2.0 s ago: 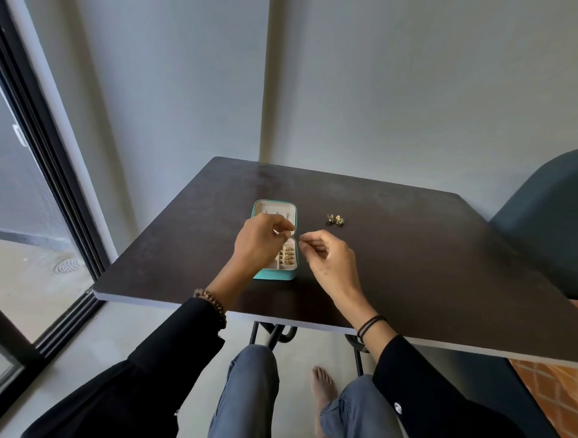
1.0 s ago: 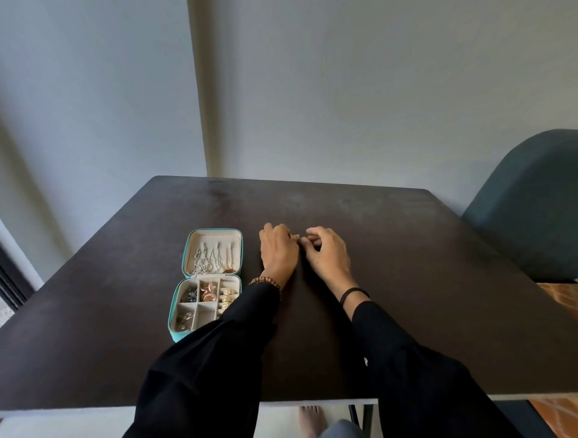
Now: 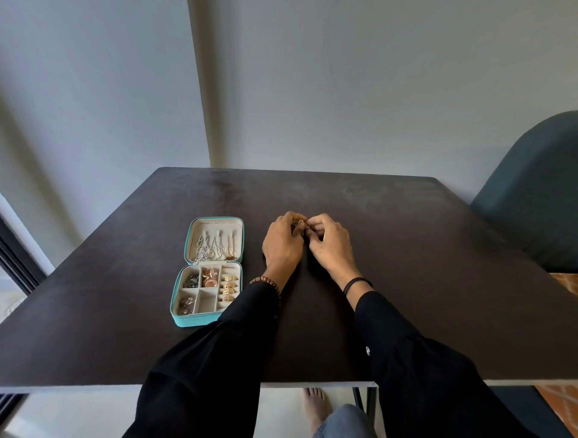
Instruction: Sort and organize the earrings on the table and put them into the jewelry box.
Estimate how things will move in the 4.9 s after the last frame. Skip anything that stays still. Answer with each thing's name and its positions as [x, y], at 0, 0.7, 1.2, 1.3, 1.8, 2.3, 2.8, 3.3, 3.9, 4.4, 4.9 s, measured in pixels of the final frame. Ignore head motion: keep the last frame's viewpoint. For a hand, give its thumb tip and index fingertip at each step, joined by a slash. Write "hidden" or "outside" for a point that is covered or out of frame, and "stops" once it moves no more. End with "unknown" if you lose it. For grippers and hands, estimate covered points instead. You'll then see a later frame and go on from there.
gold dangling earring: hidden hidden hidden [310, 282] [236, 304] [162, 288] [151, 297] hidden hidden hidden hidden
gold dangling earring: hidden hidden [329, 276] [322, 281] [264, 308] [229, 290] [199, 301] hidden hidden hidden hidden
left hand: [297, 223]/[302, 219] [309, 248]/[310, 240] [312, 268]/[314, 257] [305, 269]/[307, 258] [227, 264]/[259, 272] [176, 282]/[177, 263] [170, 285]/[169, 270] [207, 292]/[204, 283] [195, 294]/[192, 277] [204, 288]/[197, 277] [172, 275]/[177, 264]
right hand: [309, 232]/[306, 224] [316, 253]/[313, 245] [327, 275]/[326, 265] [322, 280]/[320, 267] [283, 285]/[265, 288] [234, 294]/[230, 278] [205, 304]/[206, 291] [229, 294]/[224, 285] [233, 293]/[231, 284] [233, 294]/[232, 283] [239, 292]/[235, 283]

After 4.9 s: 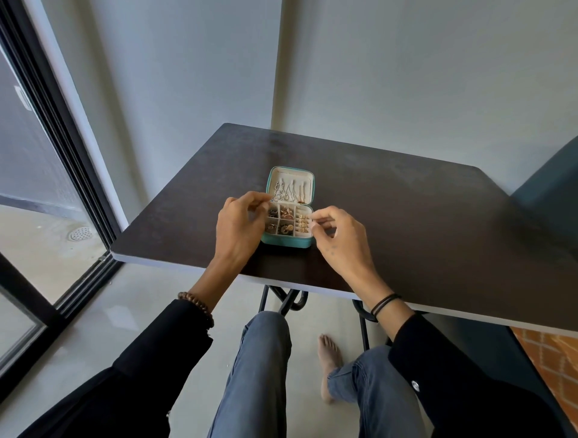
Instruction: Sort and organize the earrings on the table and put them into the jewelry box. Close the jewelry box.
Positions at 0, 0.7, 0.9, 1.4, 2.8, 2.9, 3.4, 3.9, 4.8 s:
teal jewelry box: [289, 208] [304, 212] [338, 216] [386, 229] [383, 241] [382, 240] [379, 242] [389, 239] [387, 234]
left hand: [268, 201]/[269, 195] [316, 254]/[289, 206] [352, 259]/[319, 207] [387, 266]/[362, 211] [382, 260]/[351, 204] [382, 260]/[351, 203] [379, 259]/[346, 202] [381, 259]/[331, 193] [372, 255]/[366, 206]
right hand: [315, 224]/[312, 217] [329, 218]/[336, 209] [363, 222]/[369, 214] [413, 238]/[411, 236] [377, 215]/[385, 213] [363, 207]/[378, 219] [350, 204]/[370, 215] [348, 210]/[357, 215] [377, 258]/[365, 251]

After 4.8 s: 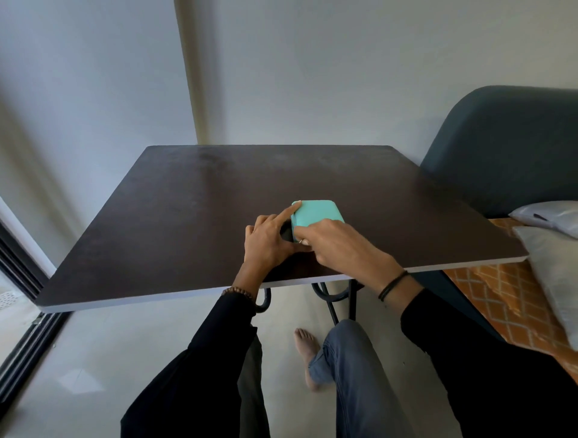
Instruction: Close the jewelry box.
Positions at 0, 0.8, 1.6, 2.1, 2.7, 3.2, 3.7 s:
teal jewelry box: [317, 219] [318, 222] [319, 221] [318, 221] [314, 220] [268, 198] [216, 159]
left hand: [310, 241]/[295, 199] [316, 244]/[297, 201] [316, 241]/[296, 200] [313, 241]/[295, 200] [313, 235]/[291, 209] [265, 210]/[250, 190] [209, 171]/[198, 158]
right hand: [312, 243]/[301, 239] [323, 246]/[328, 242] [354, 215]/[348, 212] [340, 207]/[325, 204] [340, 207]/[339, 219] [289, 185]/[290, 194] [233, 159]/[229, 154]

